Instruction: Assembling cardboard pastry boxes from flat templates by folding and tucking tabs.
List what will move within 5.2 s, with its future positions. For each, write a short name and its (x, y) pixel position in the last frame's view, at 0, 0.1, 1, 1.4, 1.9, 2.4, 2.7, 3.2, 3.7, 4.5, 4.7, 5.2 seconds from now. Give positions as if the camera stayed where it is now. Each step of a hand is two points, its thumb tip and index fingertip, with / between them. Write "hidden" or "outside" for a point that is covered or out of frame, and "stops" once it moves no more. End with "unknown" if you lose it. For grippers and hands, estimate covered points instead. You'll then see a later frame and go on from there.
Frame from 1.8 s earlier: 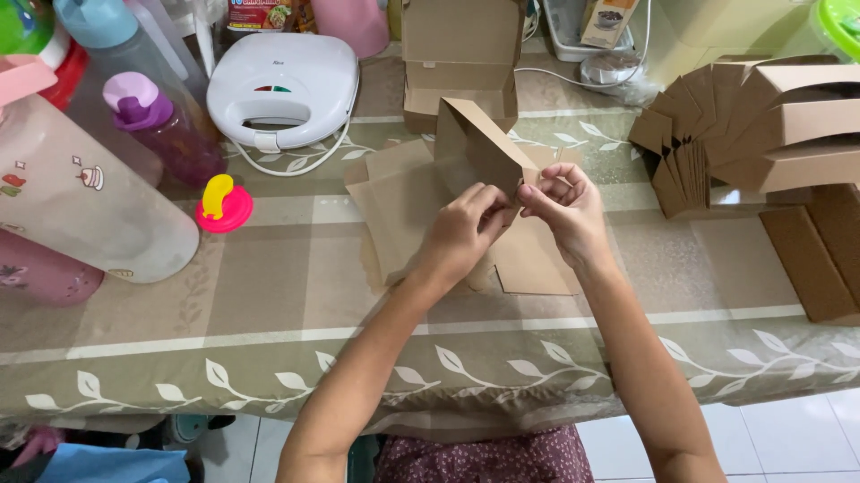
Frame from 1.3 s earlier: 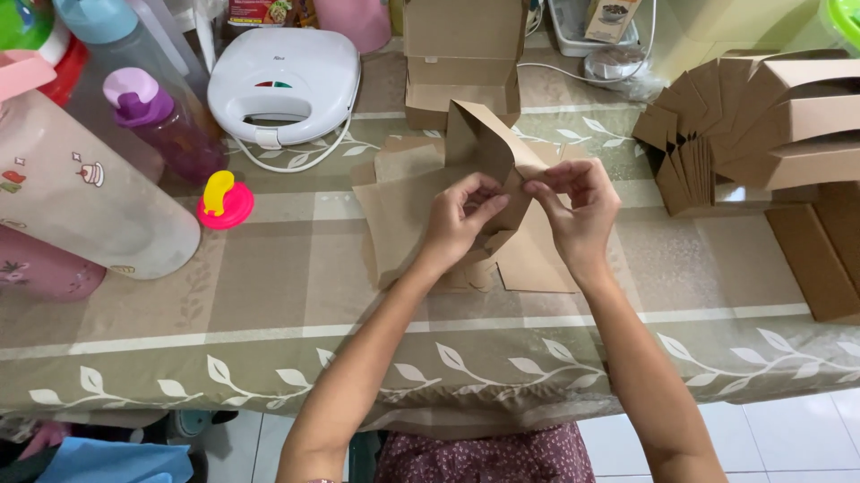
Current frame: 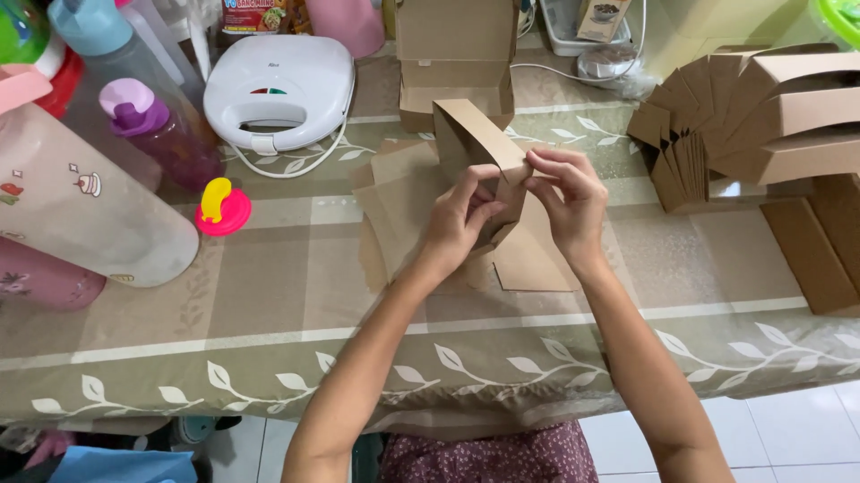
brown cardboard pastry box: (460, 170) (459, 169) (452, 162) (452, 158) (453, 157) (454, 158) (453, 159) (452, 164) (456, 168) (519, 148) (515, 145) (515, 156)
left hand: (503, 204)/(499, 172) (502, 204)/(504, 177) (486, 183)/(476, 185) (481, 179)/(474, 182) (487, 184)/(475, 190) (490, 185)/(477, 188) (486, 189)/(476, 194) (494, 201)/(484, 204) (500, 208)/(478, 209) (450, 163)/(424, 119) (432, 153)/(428, 158) (472, 172)/(468, 168)
right hand: (522, 177)/(530, 153) (520, 181)/(531, 162) (502, 194)/(519, 176) (486, 214)/(504, 203) (503, 193)/(523, 196) (503, 195)/(522, 197) (503, 199)/(519, 194) (502, 200)/(513, 198) (486, 217)/(494, 162) (551, 200)/(612, 106) (555, 191)/(599, 111) (493, 205)/(508, 170)

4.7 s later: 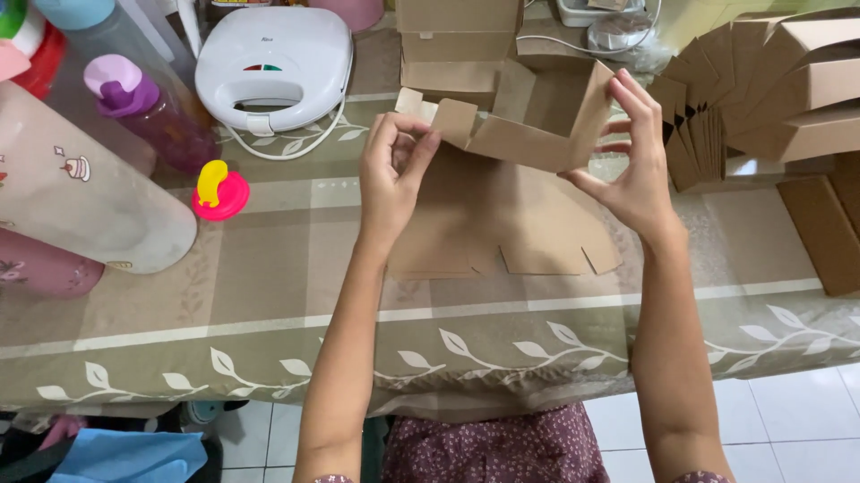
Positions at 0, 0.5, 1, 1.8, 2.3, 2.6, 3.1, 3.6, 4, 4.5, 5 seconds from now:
brown cardboard pastry box: (521, 123) (521, 135) (520, 132) (517, 133) (519, 135) (521, 133) (498, 145) (489, 145) (488, 145) (504, 151) (484, 149)
left hand: (434, 133)/(429, 138) (475, 153)/(471, 149) (473, 162)/(468, 166) (497, 182)/(496, 175) (498, 183)/(502, 176) (498, 186)/(504, 180) (478, 238)/(467, 220) (472, 242)/(463, 231) (480, 242)/(468, 230) (503, 246)/(495, 243) (489, 237)/(482, 194)
right hand: (563, 172)/(611, 85) (498, 188)/(513, 150) (517, 187)/(509, 185) (514, 190)/(508, 195) (510, 191)/(511, 198) (510, 183)/(515, 198) (494, 188)/(483, 185) (475, 221)/(473, 228) (478, 215)/(475, 230) (428, 190)/(437, 185) (529, 198)/(518, 208)

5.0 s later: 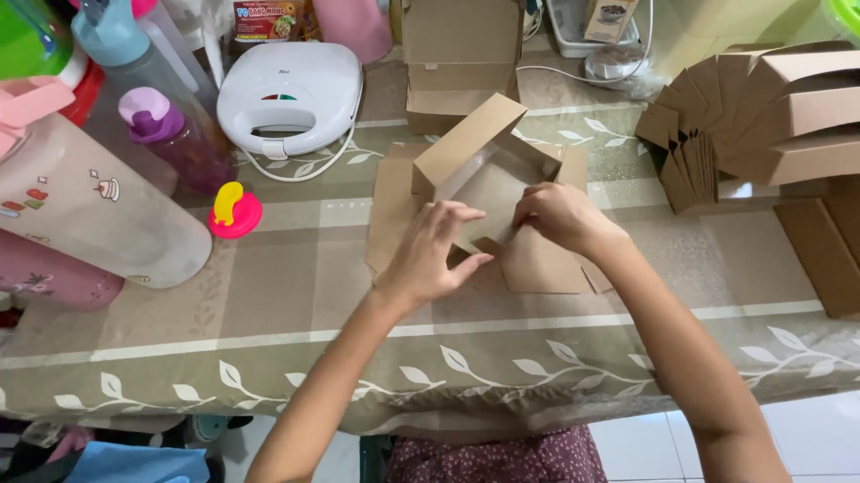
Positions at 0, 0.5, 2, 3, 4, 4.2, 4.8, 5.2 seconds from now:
brown cardboard pastry box: (484, 174) (492, 172) (488, 177) (483, 177) (484, 184) (500, 180) (522, 187) (523, 174)
left hand: (488, 258)/(481, 217) (480, 240)/(476, 217) (488, 248)/(471, 260) (495, 268)/(489, 258) (480, 187)/(478, 178) (405, 188)/(375, 164) (451, 152)/(460, 166) (487, 166)/(474, 167)
right hand: (529, 221)/(518, 230) (495, 233)/(500, 214) (493, 241)/(488, 242) (494, 251)/(494, 256) (540, 176)/(537, 172) (563, 161)/(553, 152) (588, 162)/(573, 167) (585, 173)/(612, 147)

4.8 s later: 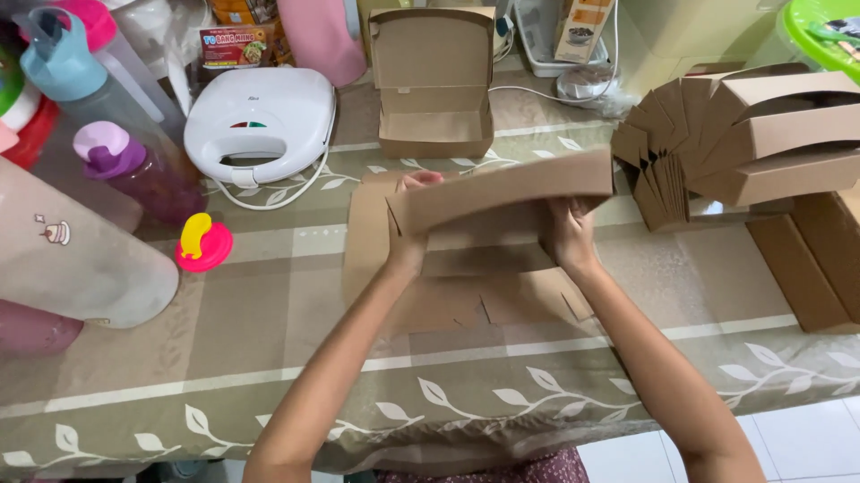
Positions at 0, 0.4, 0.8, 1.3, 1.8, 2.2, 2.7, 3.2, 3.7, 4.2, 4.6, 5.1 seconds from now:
brown cardboard pastry box: (494, 215) (495, 200) (479, 170) (581, 42) (578, 13) (429, 30) (431, 90) (434, 112) (435, 121) (431, 90) (430, 88) (423, 74)
brown cardboard pastry box: (433, 86) (433, 86) (433, 86) (435, 78) (447, 82) (446, 90) (446, 102) (446, 110) (445, 114) (440, 87) (441, 86) (431, 75)
left hand: (421, 182)/(431, 196) (457, 197)/(445, 197) (440, 164)/(429, 168) (437, 139)/(422, 121) (417, 157)/(407, 157) (413, 210)/(397, 188) (413, 209)/(385, 179) (410, 206)/(386, 179) (416, 214)/(417, 204) (406, 168)/(407, 161) (422, 173)/(430, 166) (411, 150)/(416, 142)
right hand: (559, 187)/(546, 192) (556, 199)/(582, 172) (522, 228)/(561, 167) (552, 197)/(530, 188) (552, 193)/(527, 188) (455, 194)/(432, 189) (464, 186)/(457, 190) (456, 200)/(460, 206) (444, 236)/(456, 197) (463, 173)/(461, 172) (449, 169)/(448, 170) (454, 143)/(458, 146)

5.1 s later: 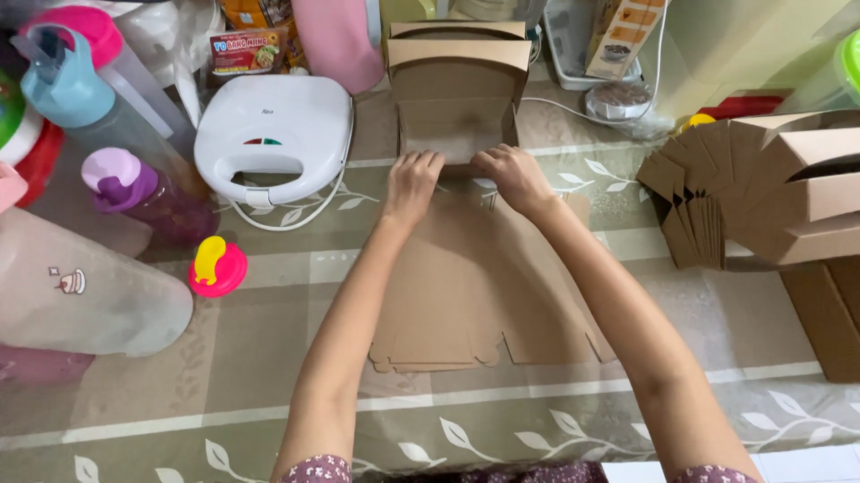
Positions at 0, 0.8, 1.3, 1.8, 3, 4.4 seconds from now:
brown cardboard pastry box: (457, 110) (470, 173) stops
flat cardboard box template: (481, 276) (493, 277) (495, 283) (494, 276) (506, 262) (491, 277)
stack of flat cardboard templates: (481, 276) (493, 282) (493, 291) (487, 290) (497, 279) (488, 288)
left hand: (432, 170)/(438, 164) (375, 234)/(348, 215) (386, 249)/(371, 228) (368, 235)/(353, 211) (364, 228)/(369, 232) (373, 237)/(370, 224)
right hand: (478, 167)/(482, 170) (589, 253)/(617, 222) (598, 254)/(614, 243) (613, 232)/(628, 220) (638, 217)/(647, 218) (619, 232)/(627, 224)

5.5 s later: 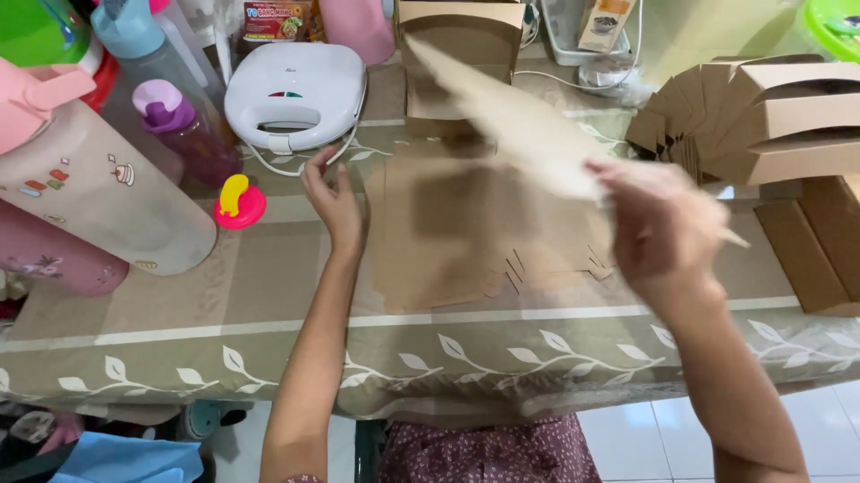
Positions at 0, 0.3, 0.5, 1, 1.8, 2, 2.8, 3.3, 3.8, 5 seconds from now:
flat cardboard box template: (537, 137) (518, 197) (521, 196) (522, 194) (521, 194) (518, 188) (516, 224) (503, 226) (508, 229) (541, 169)
left hand: (339, 168)/(330, 151) (442, 207)/(449, 197) (476, 294)/(475, 265) (481, 280)/(479, 272) (455, 285)/(464, 250) (450, 306)/(447, 218) (463, 222)/(452, 174) (489, 269)/(496, 268) (446, 267)/(467, 260) (458, 201)/(443, 175)
right hand: (629, 181)/(607, 187) (489, 286)/(491, 283) (492, 275)/(498, 278) (489, 277)/(512, 245) (576, 303)/(586, 263) (585, 285)/(593, 273) (563, 209)/(602, 153) (519, 251)/(517, 209) (552, 249)/(585, 197) (593, 250)/(600, 242)

